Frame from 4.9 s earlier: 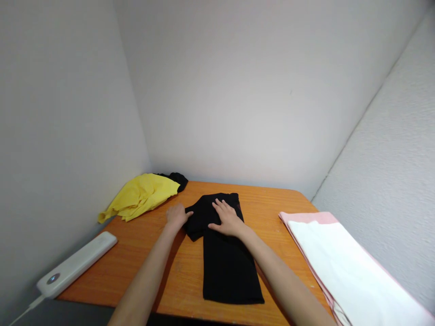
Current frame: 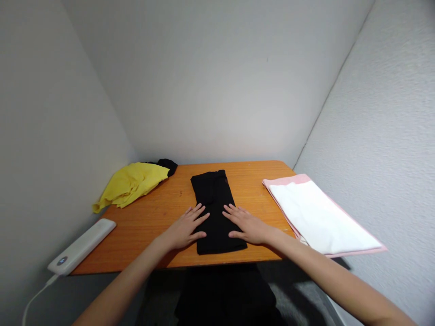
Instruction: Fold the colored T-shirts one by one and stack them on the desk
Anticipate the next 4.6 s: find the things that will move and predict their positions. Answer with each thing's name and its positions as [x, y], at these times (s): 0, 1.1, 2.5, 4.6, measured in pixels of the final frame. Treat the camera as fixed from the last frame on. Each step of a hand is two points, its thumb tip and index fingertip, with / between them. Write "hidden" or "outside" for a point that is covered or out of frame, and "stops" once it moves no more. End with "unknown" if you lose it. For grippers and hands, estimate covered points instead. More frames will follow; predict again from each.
black T-shirt: [215, 210] [220, 233] [216, 213] [260, 218]
left hand: [205, 237]/[210, 216] [197, 266]/[211, 249] [209, 208]/[211, 200] [261, 209]/[242, 198]
right hand: [230, 239]/[223, 214] [254, 265]/[236, 258] [223, 210]/[225, 199] [294, 214]/[292, 214]

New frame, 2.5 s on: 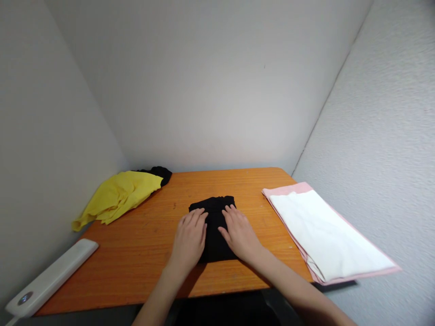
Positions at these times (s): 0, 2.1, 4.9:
black T-shirt: [214, 228] [263, 236] [292, 207]
left hand: [206, 225]/[208, 215] [265, 228]/[242, 214] [154, 193]/[150, 183]
right hand: [222, 227]/[224, 212] [302, 234]/[299, 233] unknown

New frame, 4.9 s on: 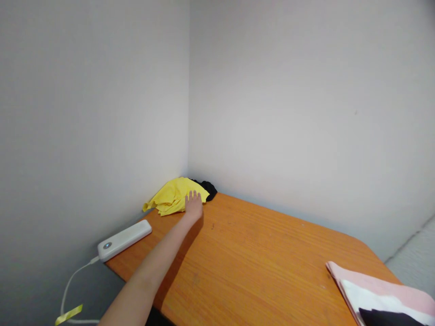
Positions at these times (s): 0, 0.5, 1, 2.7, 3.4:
yellow T-shirt: [175, 196] [181, 197] [194, 215] [244, 273] [243, 278]
left hand: [202, 206]/[201, 195] [187, 183]/[186, 187] [211, 177]/[211, 184] [195, 162]/[193, 154] [228, 256]/[224, 238]

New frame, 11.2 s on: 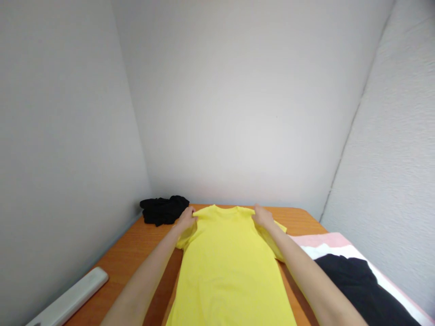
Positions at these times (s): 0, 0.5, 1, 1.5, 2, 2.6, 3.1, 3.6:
yellow T-shirt: [228, 267] [231, 284] [228, 267] [227, 263] [227, 262] [227, 267] [231, 284] [231, 284]
left hand: [195, 218]/[195, 214] [131, 107]/[130, 111] unknown
right hand: [254, 216]/[254, 211] [338, 88]/[326, 85] unknown

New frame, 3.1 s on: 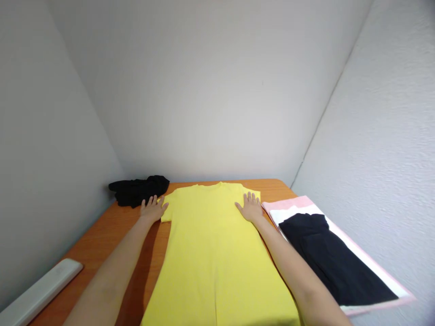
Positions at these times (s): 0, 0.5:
left hand: [167, 203]/[162, 196] [191, 270]/[188, 246]
right hand: [237, 203]/[246, 194] [234, 266]/[239, 239]

